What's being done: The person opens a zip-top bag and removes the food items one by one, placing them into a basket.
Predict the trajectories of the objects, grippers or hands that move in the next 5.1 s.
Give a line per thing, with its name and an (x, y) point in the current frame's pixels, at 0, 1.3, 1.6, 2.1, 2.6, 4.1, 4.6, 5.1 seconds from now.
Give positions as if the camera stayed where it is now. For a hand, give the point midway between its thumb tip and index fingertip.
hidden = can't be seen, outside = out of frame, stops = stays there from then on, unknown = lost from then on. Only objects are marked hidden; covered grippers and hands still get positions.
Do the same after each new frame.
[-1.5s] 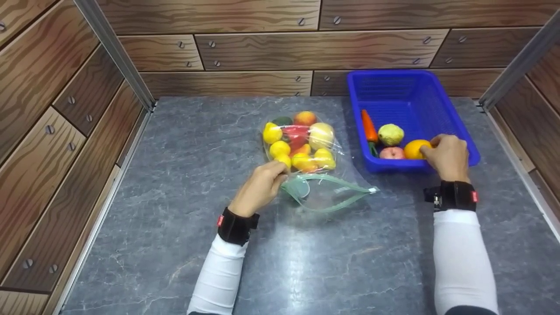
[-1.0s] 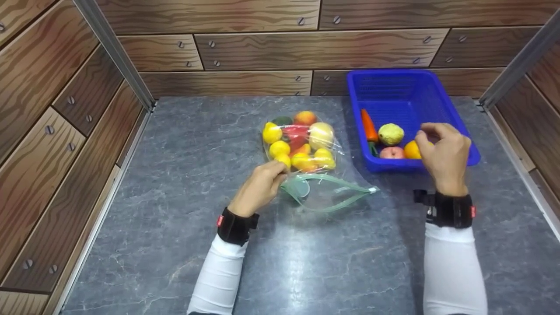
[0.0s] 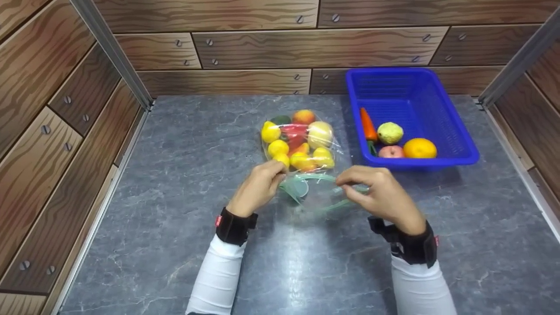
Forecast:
yellow-red mango: (302, 162) (302, 162) (302, 162) (300, 162) (306, 181) (308, 190) (309, 193) (312, 197)
right hand: (346, 189) (317, 193) (314, 185) (314, 180) (313, 189) (315, 197) stops

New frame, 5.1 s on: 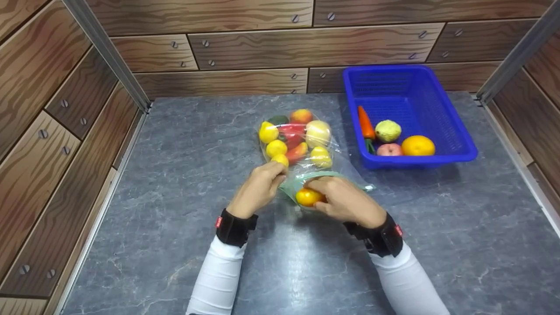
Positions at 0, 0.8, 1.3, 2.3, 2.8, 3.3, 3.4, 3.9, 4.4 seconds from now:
yellow-red mango: (310, 197) (319, 196) (333, 188) (395, 140) (408, 120) (411, 123) (410, 125) (410, 124) (419, 130)
right hand: (316, 199) (321, 200) (335, 192) (400, 144) (412, 124) (415, 128) (415, 129) (416, 127) (421, 121)

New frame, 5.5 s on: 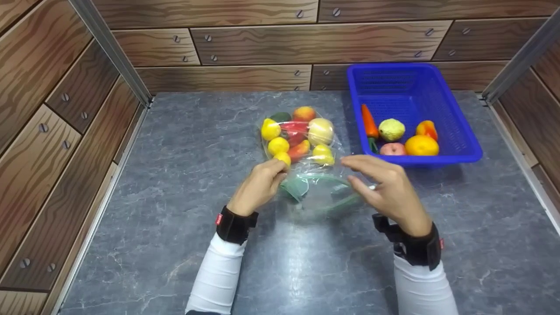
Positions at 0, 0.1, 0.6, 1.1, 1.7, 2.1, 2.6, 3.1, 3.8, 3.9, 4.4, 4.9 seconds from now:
yellow lemon: (323, 155) (323, 155) (323, 155) (323, 155) (323, 155) (321, 154) (320, 155) (317, 159) (316, 166) (316, 167) (315, 176) (314, 181)
right hand: (351, 174) (345, 180) (323, 202) (320, 194) (326, 177) (323, 171) (327, 171) (322, 173) (322, 173) (323, 174) (322, 179) (318, 185)

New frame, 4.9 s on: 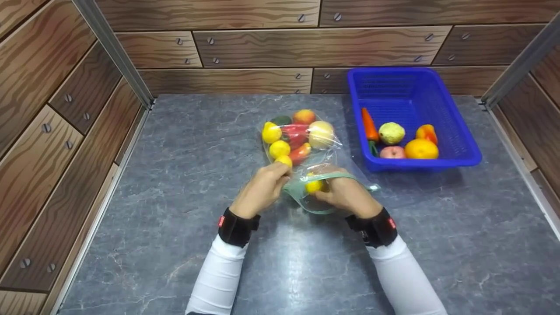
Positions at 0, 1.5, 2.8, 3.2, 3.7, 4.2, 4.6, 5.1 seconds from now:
yellow lemon: (314, 184) (320, 196) (370, 157) (398, 146) (418, 129) (421, 123) (417, 123) (413, 131)
right hand: (318, 187) (324, 198) (376, 160) (405, 150) (423, 132) (425, 124) (420, 125) (416, 131)

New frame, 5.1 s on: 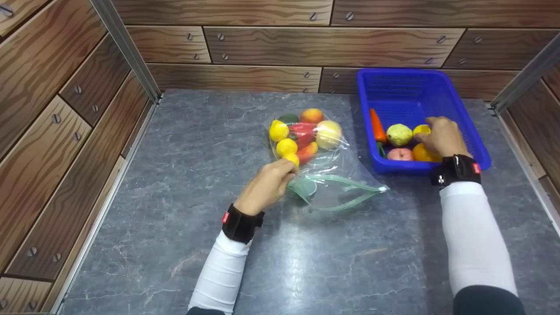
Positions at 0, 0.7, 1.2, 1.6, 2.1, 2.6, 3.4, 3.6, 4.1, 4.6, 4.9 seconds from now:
yellow lemon: (291, 160) (291, 160) (291, 160) (291, 160) (291, 160) (291, 160) (291, 160) (291, 160) (291, 160) (297, 165) (300, 167)
right hand: (424, 133) (411, 124) (370, 152) (348, 171) (337, 191) (329, 201) (320, 193) (320, 191) unknown

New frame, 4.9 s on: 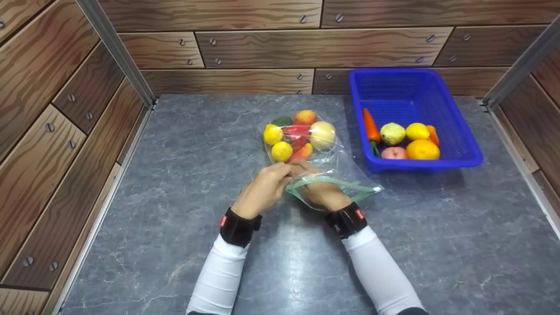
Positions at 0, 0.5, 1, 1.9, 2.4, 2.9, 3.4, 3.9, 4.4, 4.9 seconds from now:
yellow lemon: (294, 169) (300, 173) (305, 181) (311, 192) (314, 197) (321, 198) (328, 193) (362, 164) (389, 139) (391, 121)
right hand: (296, 178) (311, 185) (313, 187) (322, 198) (322, 199) (328, 199) (335, 194) (370, 169) (394, 145) (398, 125)

